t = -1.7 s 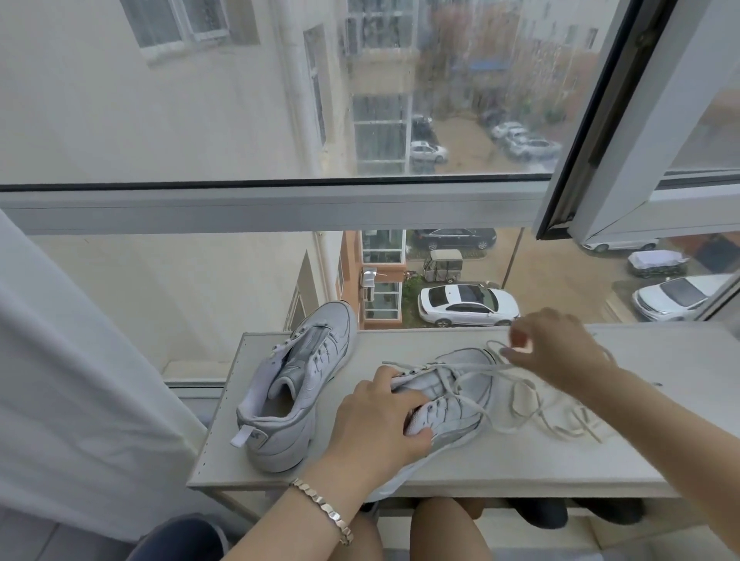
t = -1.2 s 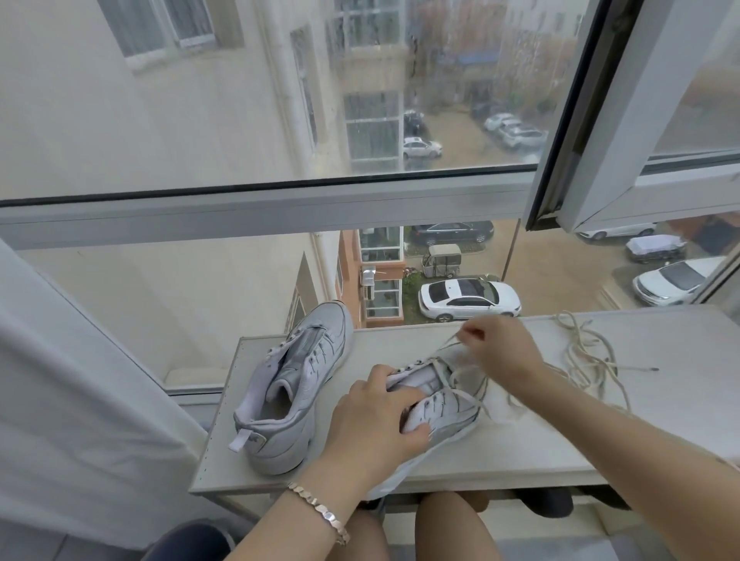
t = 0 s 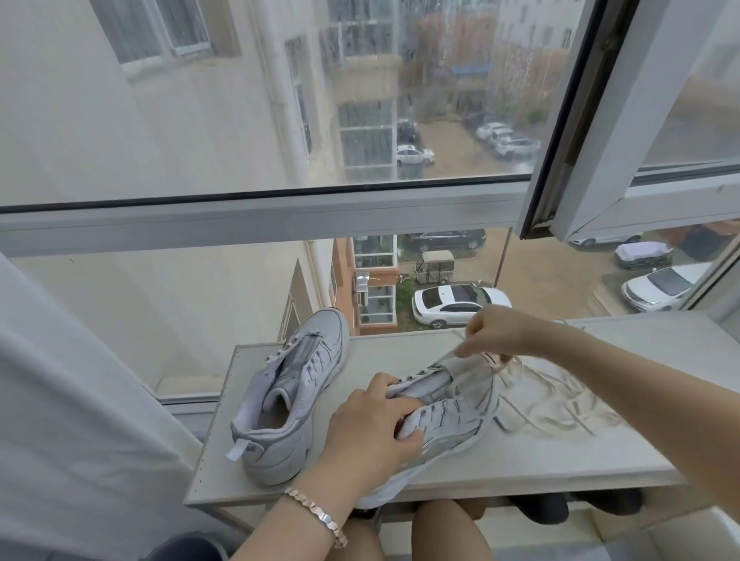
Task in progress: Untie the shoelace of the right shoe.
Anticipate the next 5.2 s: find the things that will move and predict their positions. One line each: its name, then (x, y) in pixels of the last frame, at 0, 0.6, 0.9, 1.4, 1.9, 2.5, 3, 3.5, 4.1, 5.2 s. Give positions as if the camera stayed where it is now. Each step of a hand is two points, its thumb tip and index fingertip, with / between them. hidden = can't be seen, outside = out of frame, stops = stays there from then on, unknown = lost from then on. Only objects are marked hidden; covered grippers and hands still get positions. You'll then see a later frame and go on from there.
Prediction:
light grey sneaker: (425, 419) (426, 418) (423, 418) (424, 414) (424, 415) (420, 415) (417, 413) (414, 417) (406, 412) (413, 419)
flat white shoelace: (490, 368) (481, 360) (450, 382) (483, 353) (447, 390) (494, 354) (450, 372) (451, 372) (479, 366) (478, 382)
left hand: (423, 423)/(428, 400) (421, 420)/(423, 402) (422, 420)/(422, 398) (421, 418)/(421, 400) (420, 418)/(420, 404) (414, 418)/(413, 408) (413, 414)/(410, 399) (409, 415)/(410, 405) (401, 413)/(406, 402) (403, 418)/(405, 410)
right hand: (454, 347)/(476, 348) (466, 320)/(467, 307) (447, 394)/(436, 388) (495, 318)/(495, 326) (433, 390)/(425, 380) (520, 333)/(517, 347) (440, 361)/(448, 374) (440, 367)/(454, 379) (452, 333)/(462, 329) (461, 365)/(448, 329)

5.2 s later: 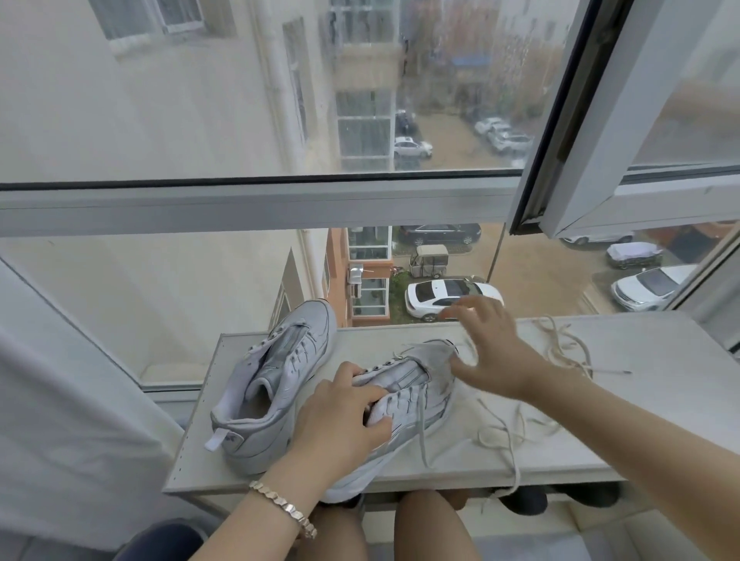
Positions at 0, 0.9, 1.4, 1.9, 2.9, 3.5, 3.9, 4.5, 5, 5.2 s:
flat white shoelace: (462, 376) (431, 393) (477, 377) (449, 392) (439, 394) (446, 367) (463, 335) (447, 402) stops
right hand: (447, 359)/(436, 323) (425, 384)/(437, 389) (481, 338)/(487, 328) (436, 378)/(454, 402) (397, 351)/(408, 359) (443, 322)/(451, 328) (526, 260)/(543, 271) (405, 347)/(407, 347) (402, 344)/(400, 343) (402, 349)/(412, 348)

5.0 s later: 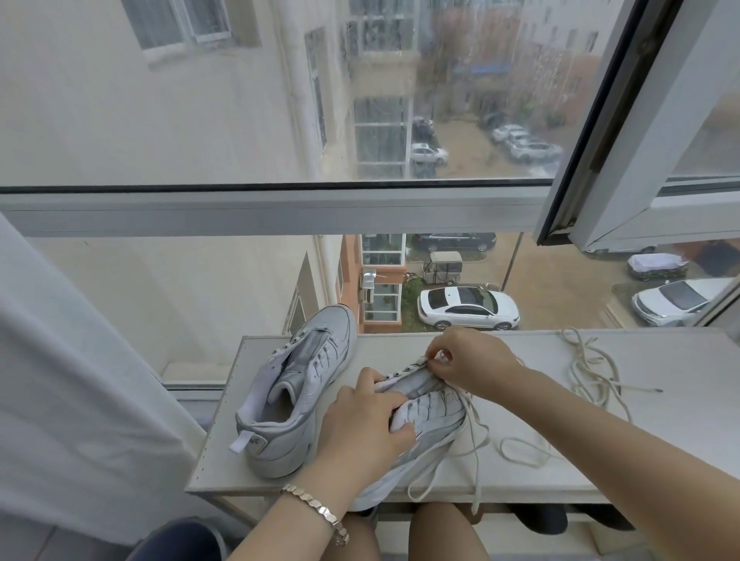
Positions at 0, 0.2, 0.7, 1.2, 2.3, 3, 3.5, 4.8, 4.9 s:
light grey sneaker: (415, 419) (415, 418) (415, 419) (418, 420) (433, 419) (432, 421) (432, 422) (435, 417) (436, 415)
flat white shoelace: (469, 413) (470, 411) (469, 409) (471, 384) (472, 377) (477, 403) (481, 419) (462, 366) (480, 333)
left hand: (410, 415)/(406, 413) (410, 415)/(409, 409) (411, 415)/(408, 409) (412, 417)/(412, 407) (429, 397)/(417, 352) (432, 400)/(420, 353) stops
right hand: (424, 353)/(421, 351) (423, 357)/(434, 357) (420, 354)/(421, 351) (519, 301)/(521, 324) (513, 316)/(501, 318) (450, 340)/(454, 352) (435, 367)/(454, 372) (456, 316)/(458, 349) (472, 273)/(460, 298)

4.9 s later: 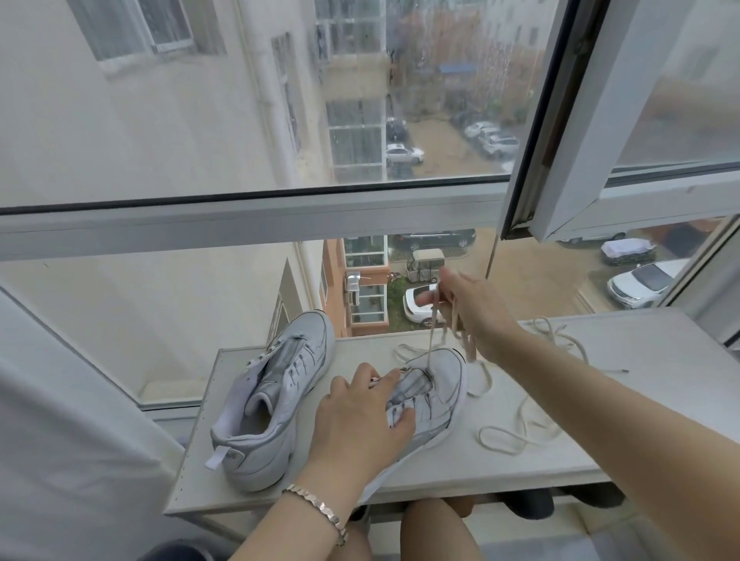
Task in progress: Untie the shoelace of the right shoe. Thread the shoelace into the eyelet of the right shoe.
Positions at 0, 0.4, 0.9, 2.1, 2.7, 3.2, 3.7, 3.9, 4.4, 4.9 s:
light grey sneaker: (413, 414) (409, 408) (383, 416) (383, 416) (383, 416) (383, 416) (388, 412) (396, 407) (403, 416) (403, 416)
flat white shoelace: (451, 330) (457, 297) (420, 239) outside outside hidden hidden hidden hidden hidden
cream shoelace with metal tips: (543, 413) (543, 413) (543, 413) (543, 413) (543, 413) (543, 413) (543, 413) (523, 380) (573, 397) (463, 263)
left hand: (411, 398)/(399, 356) (407, 390)/(390, 351) (414, 308)/(415, 285) outside outside (109, 462)/(122, 453) (393, 439)/(371, 449) (405, 431)/(392, 441) (440, 385)/(428, 365) (344, 258)/(354, 297)
right hand: (440, 271)/(429, 297) (439, 206)/(464, 256) (421, 146)/(444, 190) (45, 554)/outside outside (147, 489)/(135, 490) (524, 369)/(518, 373) (511, 392)/(533, 397) (493, 323)/(506, 338) (543, 244)/(546, 257)

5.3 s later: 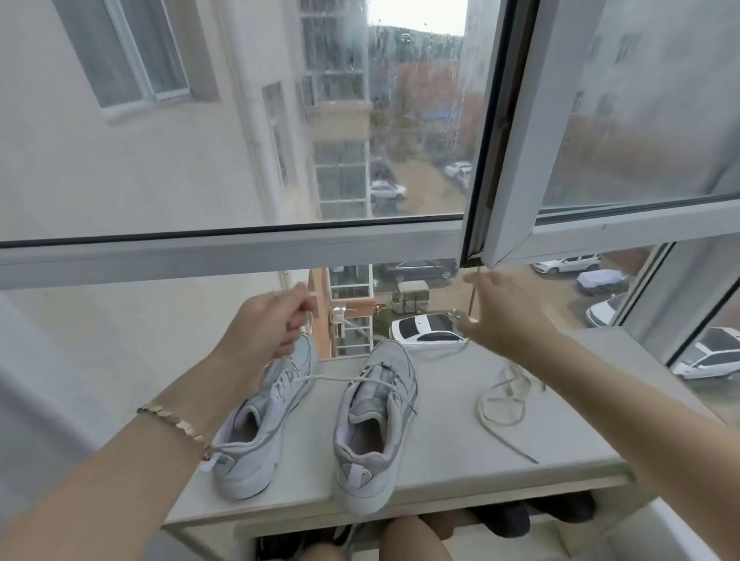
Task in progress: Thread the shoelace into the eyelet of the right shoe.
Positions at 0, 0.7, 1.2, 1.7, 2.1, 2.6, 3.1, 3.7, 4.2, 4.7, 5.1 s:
light grey sneaker: (375, 423) (375, 423) (375, 423) (372, 426) (376, 438) stops
cream shoelace with metal tips: (370, 378) (442, 359) (437, 365) (450, 402) (464, 391) (471, 392) (474, 394) (471, 393) (473, 393) (471, 390) (465, 389)
left hand: (308, 283)/(315, 311) (347, 336)/(344, 356) (383, 345)/(384, 348) (391, 368)/(379, 347) (358, 394)/(359, 377) (371, 373)/(381, 371) (376, 364)/(379, 370) (374, 365)/(377, 372) (367, 369)/(378, 369) (374, 371)/(375, 372) (346, 348)/(352, 354)
right hand: (457, 313)/(457, 276) (470, 365)/(473, 346) (416, 343)/(421, 354) (405, 349)/(402, 365) (395, 376)/(391, 379) (395, 377)/(390, 386) (391, 378)/(388, 387) (385, 379)/(380, 386) (385, 374)/(382, 379) (378, 374)/(382, 373) (375, 375)/(377, 373)

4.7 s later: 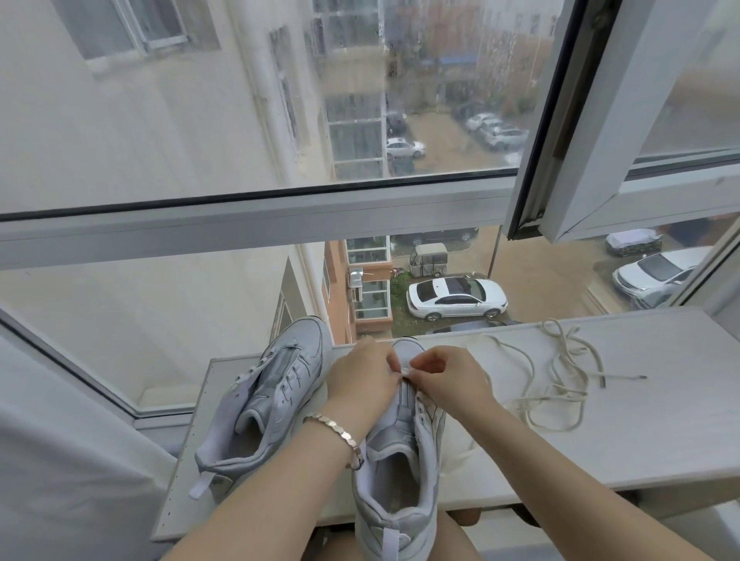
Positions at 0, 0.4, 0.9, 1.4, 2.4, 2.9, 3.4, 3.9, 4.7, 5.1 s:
light grey sneaker: (398, 451) (398, 447) (398, 452) (400, 475) stops
cream shoelace with metal tips: (520, 393) (512, 391) (370, 365) (433, 343) (464, 308) (478, 372) (464, 388) (419, 364) (460, 386) (466, 386)
left hand: (398, 364)/(399, 365) (365, 337)/(372, 346) (67, 266)/(46, 257) (372, 254)/(366, 233) (278, 304)/(268, 294) (460, 261)/(484, 268) (450, 293)/(465, 269) (400, 303)/(411, 318) (436, 285)/(441, 289) (442, 288)/(454, 281)
right hand: (404, 368)/(408, 366) (399, 369)/(401, 367) (407, 365)/(409, 363) (428, 294)/(429, 301) (581, 171)/(606, 220) (438, 265)/(419, 322) (445, 291)/(422, 337) (555, 208)/(567, 257) (428, 285)/(416, 292) (436, 291)/(425, 284)

